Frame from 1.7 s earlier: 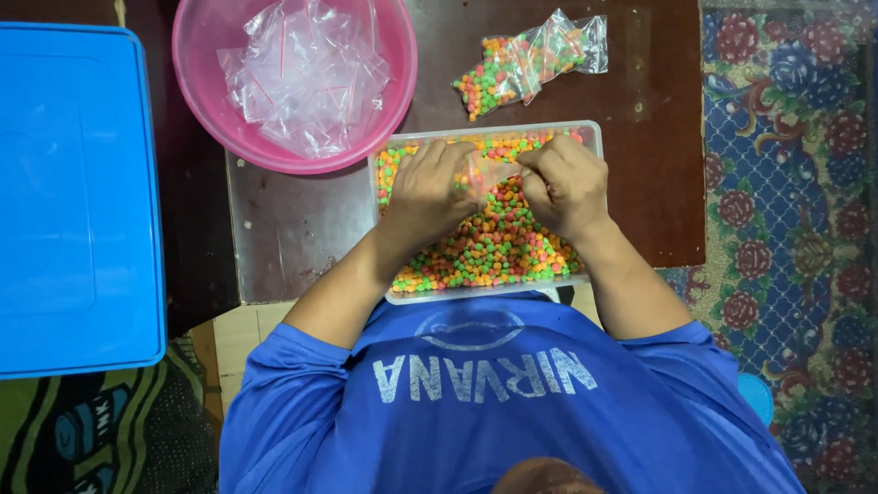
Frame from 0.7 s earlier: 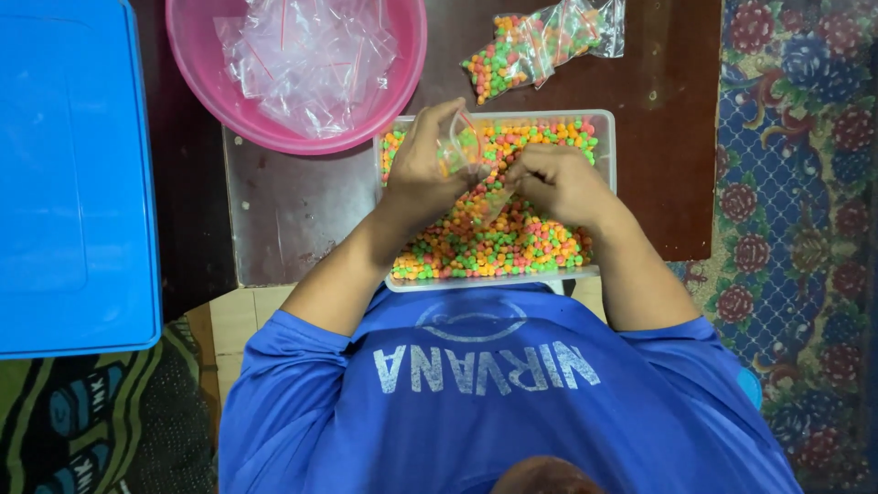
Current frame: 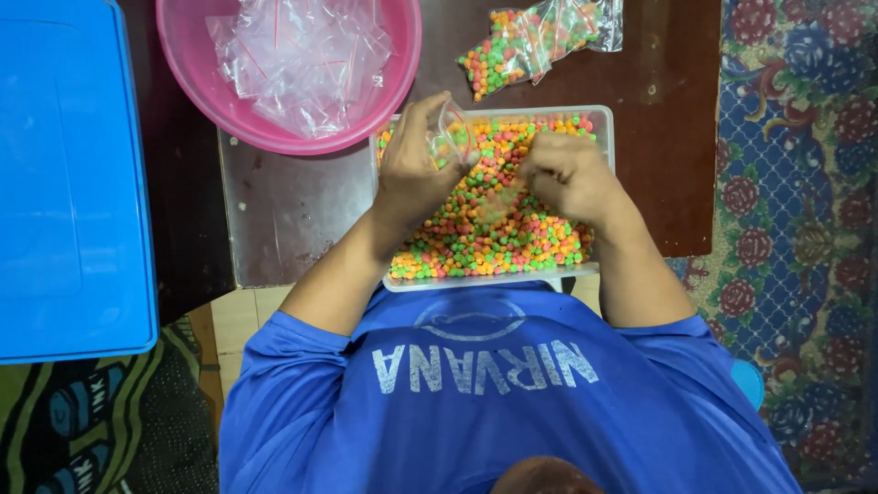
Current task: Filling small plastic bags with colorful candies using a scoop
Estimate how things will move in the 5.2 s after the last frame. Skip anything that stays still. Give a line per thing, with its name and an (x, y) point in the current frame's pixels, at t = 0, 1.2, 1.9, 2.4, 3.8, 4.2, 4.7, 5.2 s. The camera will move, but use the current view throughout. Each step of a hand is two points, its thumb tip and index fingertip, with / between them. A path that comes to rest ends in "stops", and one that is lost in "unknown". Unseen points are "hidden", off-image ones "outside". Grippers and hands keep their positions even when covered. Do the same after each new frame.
small translucent plastic scoop: (502, 202) (508, 182) (514, 151) (532, 129) (502, 195) (525, 155) (517, 154) (525, 147)
small clear zip bag: (450, 139) (448, 140) (476, 159) (449, 148) (436, 135) (460, 146) (477, 159) (458, 150)
left hand: (483, 149)/(450, 96) (481, 147)/(448, 99) (499, 167)/(476, 128) (483, 171)/(456, 103) (468, 147)/(434, 94) (499, 164)/(458, 110) (500, 159)/(467, 134) (492, 171)/(469, 108)
right hand: (530, 179)/(524, 184) (528, 169)/(522, 169) (547, 148)/(535, 144) (568, 129)/(557, 122) (534, 171)/(518, 179) (562, 148)/(548, 142) (547, 149)/(532, 146) (556, 146)/(545, 145)

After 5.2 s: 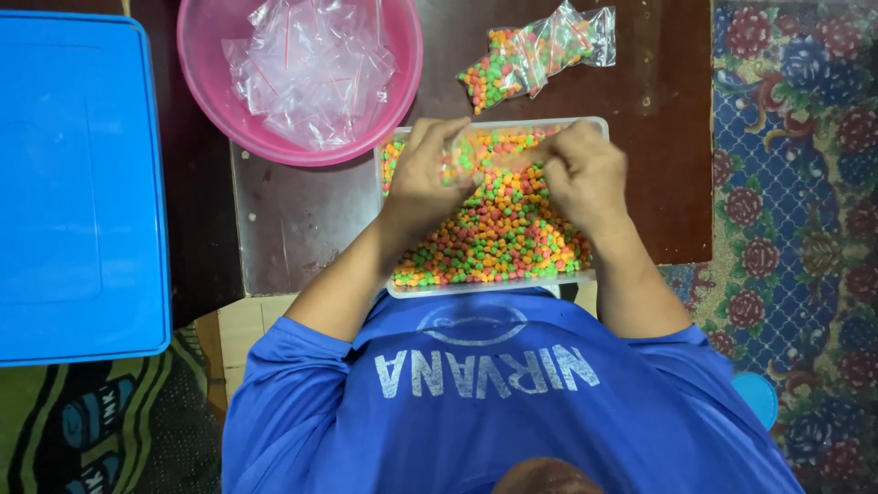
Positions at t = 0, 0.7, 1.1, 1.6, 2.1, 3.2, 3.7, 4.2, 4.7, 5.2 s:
small translucent plastic scoop: (521, 156) (504, 206) (504, 206) (504, 206) (504, 206) (504, 206) (504, 206) (504, 206) (497, 190) (515, 161)
small clear zip bag: (457, 159) (482, 177) (487, 159) (481, 163) (486, 174) (489, 183) (485, 189) (457, 154) stops
left hand: (490, 179)/(467, 120) (487, 207)/(500, 150) (493, 185)/(498, 166) (480, 164)/(485, 153) (501, 191)/(490, 182) (495, 215)/(507, 164) (506, 221)/(504, 173) (498, 184)/(469, 127) (484, 176)/(461, 114) (483, 175)/(458, 123)
right hand: (551, 155)/(541, 154) (515, 170)/(520, 170) (522, 173)/(525, 160) (504, 180)/(507, 179) (508, 170)/(512, 168) (500, 185)/(511, 182) (505, 193)/(514, 193) (519, 162)/(521, 164) (516, 197)/(530, 193) (542, 161)/(540, 162)

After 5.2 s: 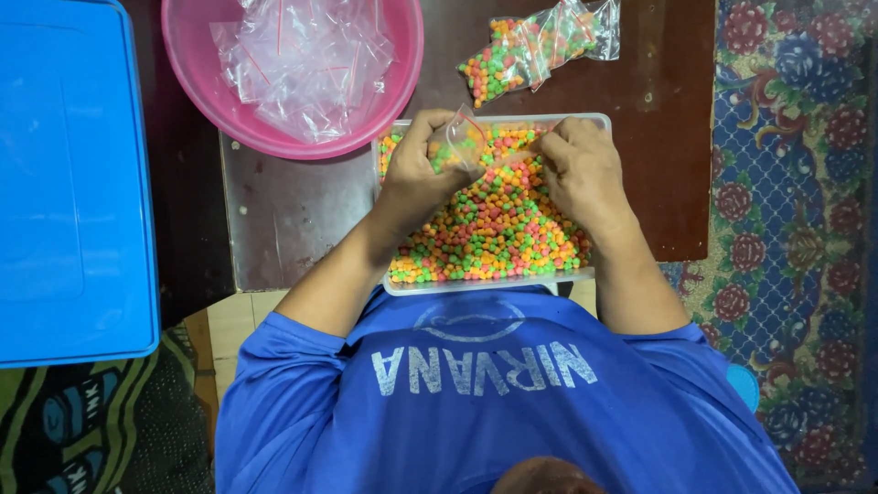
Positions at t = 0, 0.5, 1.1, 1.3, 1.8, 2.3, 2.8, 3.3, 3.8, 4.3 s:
small translucent plastic scoop: (519, 155) (504, 204) (533, 154) (523, 158) (535, 138) (511, 201) (511, 201) (511, 201) (511, 201) hidden
small clear zip bag: (457, 145) (455, 143) (475, 160) (484, 164) (477, 159) (471, 174) (493, 173) (488, 172) (503, 181) (493, 171)
left hand: (487, 169)/(462, 114) (484, 164)/(454, 102) (498, 162)/(482, 135) (497, 171)/(481, 137) (497, 177)/(475, 129) (480, 212)/(490, 119) (504, 193)/(516, 164) (505, 190)/(502, 173) (499, 183)/(516, 171) (506, 198)/(509, 166)
right hand: (545, 155)/(543, 156) (528, 183)/(524, 186) (564, 148)/(556, 145) (555, 149)/(549, 149) (577, 140)/(572, 137) (520, 175)/(527, 128) (530, 163)/(530, 136) (518, 171)/(518, 144) (517, 172)/(517, 176) (518, 174)/(515, 179)

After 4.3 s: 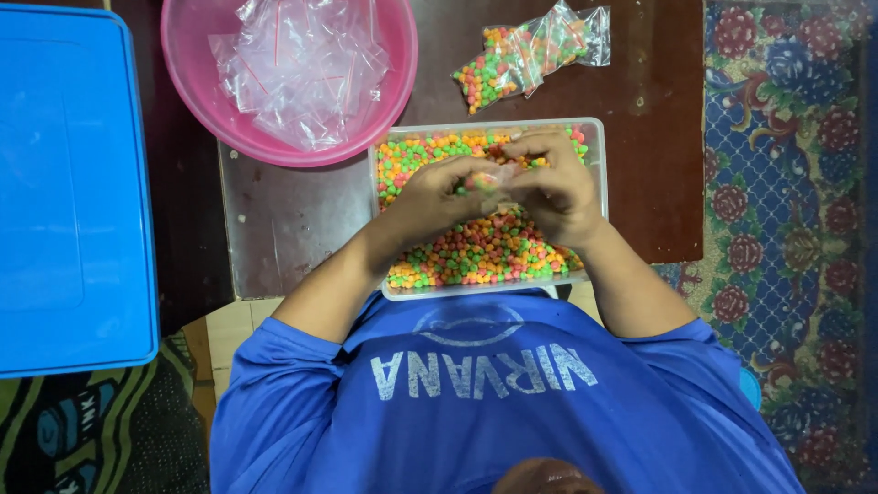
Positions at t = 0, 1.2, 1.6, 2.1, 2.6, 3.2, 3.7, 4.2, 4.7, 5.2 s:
small translucent plastic scoop: hidden (490, 206) (489, 192) (500, 146) (483, 204) (521, 157) (507, 163) (518, 141) (509, 202) hidden
small clear zip bag: (487, 178) (433, 146) (443, 151) (454, 151) (447, 148) (464, 160) (474, 166) (471, 164) (438, 148) (488, 192)
left hand: (500, 205)/(502, 173) (451, 157)/(462, 118) (471, 177)/(456, 121) (463, 207)/(471, 108) (466, 174)/(449, 124) (465, 172)/(460, 138) (466, 186)/(468, 143) (481, 185)/(472, 131) (446, 171)/(451, 106) (510, 224)/(518, 179)
right hand: (511, 181)/(509, 186) (515, 205)/(521, 201) (505, 201)/(521, 195) (529, 166)/(521, 151) (508, 196)/(500, 193) (550, 160)/(550, 159) (531, 166)/(537, 171) (548, 148)/(547, 147) (531, 192)/(541, 191) (507, 180)/(504, 171)

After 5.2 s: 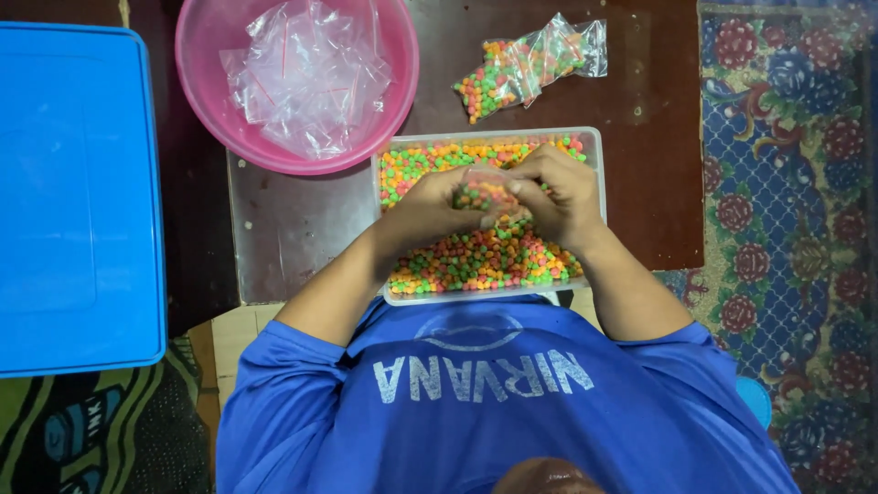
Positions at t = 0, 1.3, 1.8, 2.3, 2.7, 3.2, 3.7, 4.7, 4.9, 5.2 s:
small translucent plastic scoop: hidden (516, 210) (516, 210) (516, 210) (516, 210) (516, 210) (516, 210) (511, 179) (507, 184) (507, 192)
small clear zip bag: (487, 195) (519, 108) (474, 38) (463, 58) (463, 60) stops
small clear zip bag: hidden hidden hidden hidden hidden hidden hidden hidden (312, 47) (367, 87)
left hand: (509, 226)/(517, 182) (470, 170)/(464, 136) (470, 176)/(477, 150) (475, 173)/(474, 148) (474, 173)/(474, 151) (420, 145)/(422, 123) (458, 171)/(466, 154) (322, 70)/(318, 56) (278, 39)/(281, 7) (342, 77)/(351, 59)
right hand: (507, 184)/(503, 175) (561, 111)/(566, 106) (505, 33)/(502, 20) (479, 76)/(476, 65) (480, 78)/(475, 71) (502, 59)/(507, 40) (534, 191)/(545, 192) (535, 188)/(540, 190) (534, 190)/(538, 194) (525, 196)/(529, 197)

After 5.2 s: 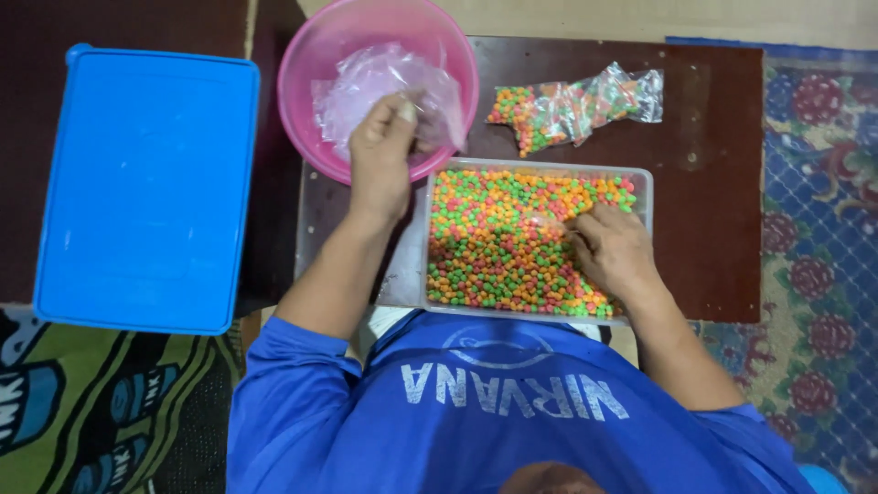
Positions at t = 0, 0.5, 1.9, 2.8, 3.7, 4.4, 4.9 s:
small clear zip bag: (434, 118) (534, 168) (545, 196) (543, 197) (547, 206) (536, 207) (536, 208)
left hand: (413, 108)/(423, 94) (490, 155)/(504, 138) (546, 214)/(534, 212) (545, 213)/(535, 215) (540, 227)/(543, 179) (512, 196)/(514, 204) (524, 206)/(543, 176)
right hand: (569, 228)/(573, 230) (563, 178)/(564, 177) (550, 200)/(548, 214) (546, 199)/(542, 216) (557, 206)/(559, 206) (545, 211)/(543, 212) (526, 224)/(517, 213)

